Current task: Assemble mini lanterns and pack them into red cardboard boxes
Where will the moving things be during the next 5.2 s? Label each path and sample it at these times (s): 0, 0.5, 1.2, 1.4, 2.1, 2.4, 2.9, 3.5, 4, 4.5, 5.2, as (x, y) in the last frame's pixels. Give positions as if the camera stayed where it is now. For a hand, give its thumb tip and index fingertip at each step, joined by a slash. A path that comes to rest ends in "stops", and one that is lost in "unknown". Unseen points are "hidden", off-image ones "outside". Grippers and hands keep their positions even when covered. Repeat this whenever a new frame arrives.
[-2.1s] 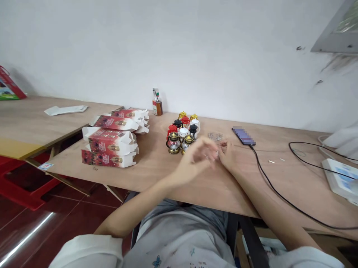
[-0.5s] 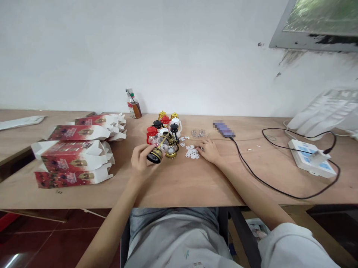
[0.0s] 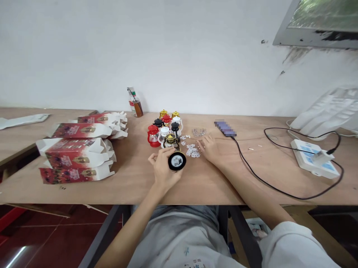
right hand: (198, 141)/(196, 143) (188, 161)/(186, 164) (183, 163)/(180, 164) (185, 162)/(180, 165) (182, 164)/(180, 165) (200, 142)/(197, 143) (199, 146)/(199, 148) (181, 161)/(179, 162) (200, 145)/(199, 147) (201, 149)/(201, 150) (184, 155)/(189, 154)

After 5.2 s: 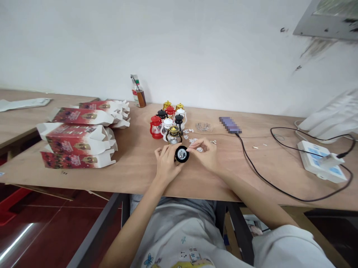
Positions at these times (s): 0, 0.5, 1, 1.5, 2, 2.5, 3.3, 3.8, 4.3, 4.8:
white battery cover: hidden hidden hidden hidden hidden (191, 149) (181, 152) (183, 153) (184, 154) (184, 156)
left hand: (182, 157)/(182, 145) (179, 157)/(181, 145) (175, 152)/(174, 142) (178, 153)/(177, 144) (180, 154)/(173, 145) (180, 154)/(174, 145) (182, 154)/(176, 146) (184, 155)/(181, 147) (184, 155)/(182, 147) (181, 155)/(183, 147)
right hand: (187, 148)/(192, 147) (186, 157)/(181, 158) (181, 167)/(171, 158) (186, 161)/(177, 155) (197, 144)/(195, 139) (190, 151)/(190, 148) (187, 155)/(181, 151) (189, 152)/(183, 154) stops

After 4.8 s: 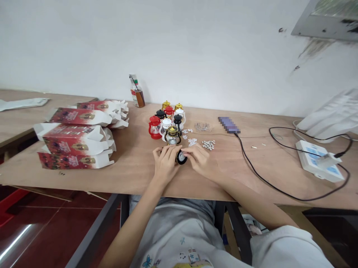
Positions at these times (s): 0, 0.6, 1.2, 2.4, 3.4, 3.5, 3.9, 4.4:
bronze mini lantern: (178, 156) (175, 152) (174, 147) (175, 152) stops
left hand: (180, 155)/(182, 147) (179, 155)/(187, 149) (179, 158)/(190, 154) (180, 156)/(176, 150) (182, 157)/(180, 150) stops
right hand: (188, 153)/(181, 153) (181, 157)/(186, 153) (185, 161)/(181, 157) unknown

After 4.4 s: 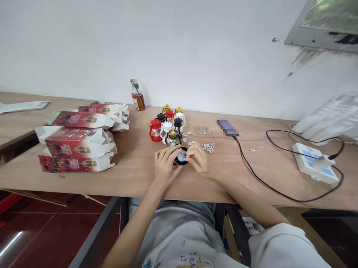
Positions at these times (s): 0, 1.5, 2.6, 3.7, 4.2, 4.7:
bronze mini lantern: (179, 156) (166, 151) (176, 109) (171, 119) stops
white battery cover: (181, 156) (176, 154) (183, 115) (175, 124) stops
left hand: (184, 160)/(182, 150) (177, 154)/(173, 145) (187, 114)/(181, 104) (179, 125)/(170, 115) stops
right hand: (188, 159)/(187, 161) (180, 155)/(181, 157) (185, 115)/(188, 118) (181, 127)/(180, 129) stops

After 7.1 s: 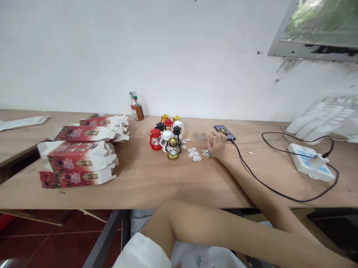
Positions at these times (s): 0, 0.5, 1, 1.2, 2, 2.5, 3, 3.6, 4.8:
bronze mini lantern: hidden (219, 138) (219, 138) (219, 138) (187, 148) (178, 143) (182, 145) (183, 147) (186, 146)
small metal hanging ring: hidden hidden hidden hidden (213, 138) (204, 141) (201, 143) (204, 144) (205, 143)
right hand: (209, 140)/(209, 135) (202, 135)/(201, 139) (217, 115)/(217, 116) (216, 124)/(217, 125) (213, 132)/(213, 137) (206, 138)/(207, 144) (204, 140)/(205, 145) (205, 140)/(207, 145) (207, 139)/(207, 145)

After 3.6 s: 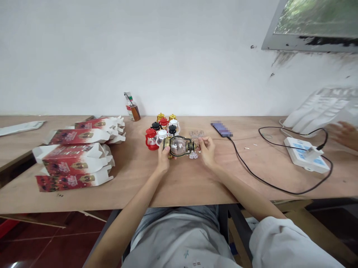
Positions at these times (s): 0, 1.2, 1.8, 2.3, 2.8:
left hand: (170, 145)/(171, 141) (175, 146)/(172, 141) (175, 146)/(172, 141) (177, 147)/(174, 142) (172, 145)/(173, 141)

